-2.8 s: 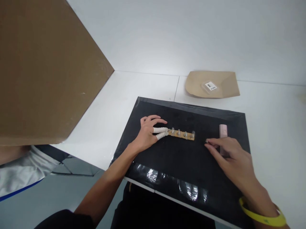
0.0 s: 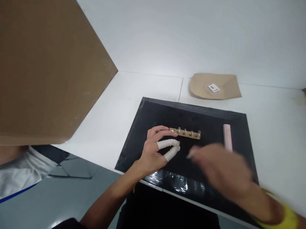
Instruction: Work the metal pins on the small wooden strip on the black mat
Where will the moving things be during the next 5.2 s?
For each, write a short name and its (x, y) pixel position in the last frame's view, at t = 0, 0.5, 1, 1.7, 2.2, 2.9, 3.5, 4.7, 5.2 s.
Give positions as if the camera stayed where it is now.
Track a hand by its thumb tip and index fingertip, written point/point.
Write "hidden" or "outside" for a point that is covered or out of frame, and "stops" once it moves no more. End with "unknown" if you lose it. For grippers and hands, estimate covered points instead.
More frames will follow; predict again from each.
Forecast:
small thin metal stick: hidden hidden hidden (210, 142) (202, 144) (203, 137) (203, 141) (202, 145) (201, 145)
metal pin with clear tip: (179, 144) (182, 147) (181, 147) (180, 147) (180, 146) (173, 130) stops
left hand: (177, 144)/(179, 146) (181, 147)/(183, 149) (180, 148)/(182, 150) (178, 148)/(180, 150) (177, 146)/(178, 148) (169, 132)/(171, 133) (170, 130)/(172, 130) (170, 138)/(170, 125) (171, 136)/(175, 127)

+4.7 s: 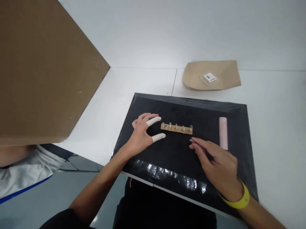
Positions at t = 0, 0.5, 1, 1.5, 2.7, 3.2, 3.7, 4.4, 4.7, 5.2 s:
left hand: (162, 134)/(162, 120) (163, 132)/(167, 122) (167, 138)/(171, 121) (169, 129)/(167, 127) (169, 128)/(167, 129) (167, 128)/(167, 129) (168, 126)/(167, 129) (167, 125)/(176, 118) (167, 125)/(176, 115) (168, 125)/(174, 118)

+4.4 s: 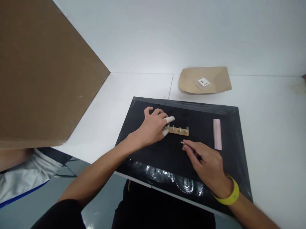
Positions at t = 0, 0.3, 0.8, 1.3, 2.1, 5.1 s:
metal pin with clear tip: (168, 128) (169, 127) (169, 126) (171, 122) (173, 126) (174, 165)
left hand: (164, 127)/(173, 121) (164, 127)/(173, 118) (165, 127)/(170, 120) (165, 125)/(166, 126) (167, 125)/(168, 126) (170, 163)/(171, 168)

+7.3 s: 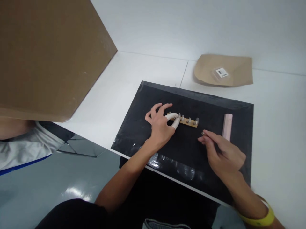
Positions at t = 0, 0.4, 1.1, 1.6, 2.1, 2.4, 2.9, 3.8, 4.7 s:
small thin metal stick: (203, 134) (199, 136) (196, 136) (198, 136) (198, 135) (198, 136) (196, 133) (209, 132) (211, 134)
left hand: (175, 117)/(177, 117) (176, 117)/(178, 116) (176, 116)/(177, 117) (175, 117)/(176, 114) (174, 118)/(175, 113) (173, 122)/(174, 106) (165, 129)/(163, 108) (167, 94)/(164, 82) (166, 94)/(163, 81)
right hand: (206, 136)/(200, 132) (202, 138)/(196, 134) (200, 138)/(193, 134) (200, 138)/(196, 134) (201, 139)/(196, 134) (201, 139)/(197, 134) (200, 133)/(198, 131) (213, 128)/(209, 128) (230, 132)/(213, 129)

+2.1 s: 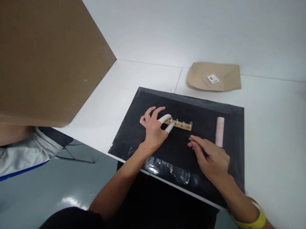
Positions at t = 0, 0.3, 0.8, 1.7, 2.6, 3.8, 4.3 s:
pink rectangular buffer block: (219, 132) (219, 132) (219, 132) (219, 132) (221, 133) (278, 158) (239, 144)
small thin metal stick: (190, 139) (191, 139) (190, 137) (203, 135) (204, 138) stops
left hand: (170, 122)/(170, 117) (169, 126)/(169, 111) (161, 133)/(158, 112) (162, 99)/(159, 88) (161, 99)/(158, 88) (162, 99)/(160, 89) (153, 93)/(152, 84)
right hand: (194, 142)/(190, 138) (194, 142)/(190, 137) (194, 136)/(192, 134) (206, 132)/(204, 132) (223, 135)/(208, 132) (242, 146)/(244, 138) (238, 134)/(221, 135)

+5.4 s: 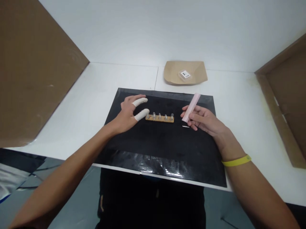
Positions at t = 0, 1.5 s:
left hand: (147, 111)/(148, 102) (149, 118)/(150, 117)

